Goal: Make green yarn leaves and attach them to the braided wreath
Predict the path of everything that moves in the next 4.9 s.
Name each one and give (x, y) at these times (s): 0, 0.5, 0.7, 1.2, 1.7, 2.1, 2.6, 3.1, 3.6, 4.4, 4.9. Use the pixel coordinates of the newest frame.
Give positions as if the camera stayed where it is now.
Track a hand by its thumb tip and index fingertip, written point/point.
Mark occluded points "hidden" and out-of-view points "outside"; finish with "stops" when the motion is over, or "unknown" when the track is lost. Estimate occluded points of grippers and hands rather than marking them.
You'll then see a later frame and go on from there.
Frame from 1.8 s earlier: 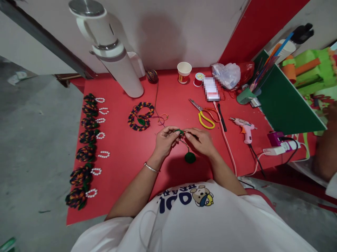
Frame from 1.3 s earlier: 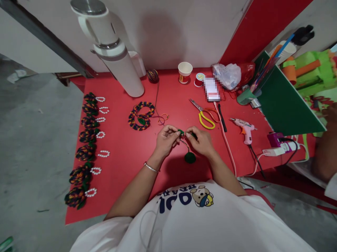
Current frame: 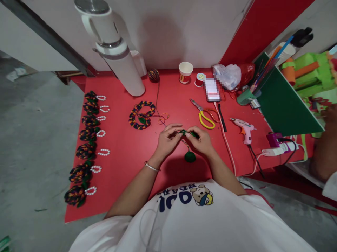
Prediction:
left hand: (183, 133)/(184, 130) (180, 131)/(183, 132) (180, 131)/(182, 132) (180, 131)/(182, 132) (180, 132)/(183, 132) (182, 131)/(182, 132) (182, 130)/(180, 130) (180, 129)/(179, 129) (180, 130)/(176, 129) (184, 133)/(181, 130) (185, 134)/(181, 132)

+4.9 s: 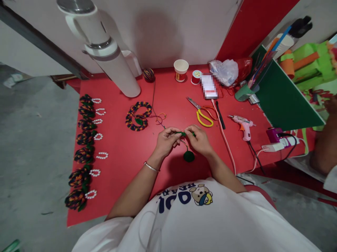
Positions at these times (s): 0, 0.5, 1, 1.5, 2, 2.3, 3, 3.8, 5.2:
green crocheted yarn leaf: (182, 134) (178, 133) (176, 130) (176, 129) (165, 123) (163, 122) (171, 126) (173, 127) (167, 119)
green-handled crochet hook: (193, 134) (197, 130) (201, 132) (205, 134) stops
left hand: (182, 134)/(179, 132) (180, 133)/(178, 132) (178, 133)/(175, 128) (178, 132)/(175, 131) (169, 125)/(164, 127) (168, 124)/(164, 126) (173, 126)/(172, 121) (174, 126)/(175, 123) (177, 130)/(165, 115)
right hand: (185, 129)/(185, 135) (189, 127)/(188, 130) (188, 127)/(185, 123) (179, 132)/(180, 132) (183, 125)/(185, 125) (185, 120)/(184, 119) (182, 124)/(183, 123) (182, 123)/(182, 122) (180, 121)/(183, 123)

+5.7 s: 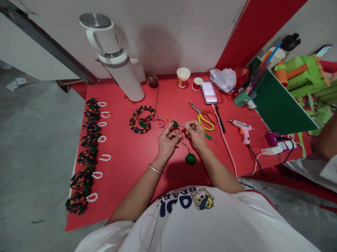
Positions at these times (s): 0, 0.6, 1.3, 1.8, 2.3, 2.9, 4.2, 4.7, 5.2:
green crocheted yarn leaf: (175, 124) (169, 125) (169, 125) (169, 125) (168, 125) (171, 126) (177, 128) (171, 127) (167, 126)
thin metal sewing needle: (182, 125) (177, 122) (173, 131) (174, 130) (174, 130) (179, 123) (181, 128) (179, 129) (173, 131)
left hand: (182, 135)/(172, 121) (168, 126)/(166, 123) (170, 128)/(167, 123) (170, 127)/(167, 124) (171, 128)/(167, 125) (172, 128)/(169, 126) (179, 133)/(179, 131) (173, 129)/(169, 126) (169, 127)/(165, 125)
right hand: (185, 123)/(187, 126) (179, 131)/(177, 126) (176, 135)/(173, 136) (177, 133)/(174, 134) (178, 133)/(174, 134) (180, 131)/(176, 126) (181, 131)/(179, 136) (177, 134)/(178, 129) (177, 134)/(174, 135)

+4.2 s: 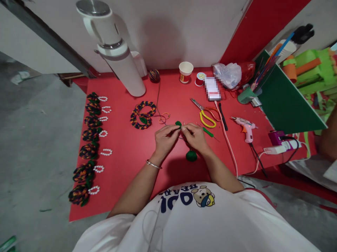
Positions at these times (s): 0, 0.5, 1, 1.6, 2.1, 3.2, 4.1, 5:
green crocheted yarn leaf: (178, 124) (172, 123) (168, 122) (167, 122) (167, 122) (169, 123) (171, 122) (172, 121)
thin metal sewing needle: (182, 125) (180, 126) (174, 127) stops
left hand: (180, 130)/(181, 127) (174, 125)/(170, 123) (170, 123)/(166, 121) (169, 123)/(165, 121) (169, 123)/(165, 121) (170, 124)/(166, 122) stops
right hand: (182, 127)/(180, 133) (178, 130)/(179, 125) (178, 131)/(175, 132) stops

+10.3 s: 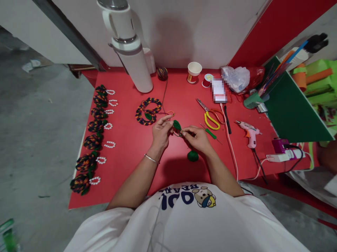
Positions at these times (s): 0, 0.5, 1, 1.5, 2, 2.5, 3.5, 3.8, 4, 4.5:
green crocheted yarn leaf: (177, 125) (177, 125) (179, 125) (175, 122) (183, 126) (187, 132) (188, 134) stops
thin metal sewing needle: (180, 130) (181, 130) (181, 130) (174, 116) (183, 118) (187, 118) (195, 119) (195, 122) stops
left hand: (174, 121)/(172, 116) (176, 122)/(173, 117) (179, 124)/(174, 117) (175, 120)/(170, 116) (184, 129)/(180, 119) (189, 135)/(186, 132) (191, 136)/(186, 132) (191, 137)/(187, 132) stops
right hand: (183, 132)/(180, 134) (183, 132)/(179, 133) (182, 130)/(182, 131) (180, 133)/(180, 137) (182, 133)/(182, 137) (187, 126)/(187, 130) (193, 122)/(191, 126) (194, 121)/(194, 126) (197, 119)/(196, 125) (197, 119)/(196, 125)

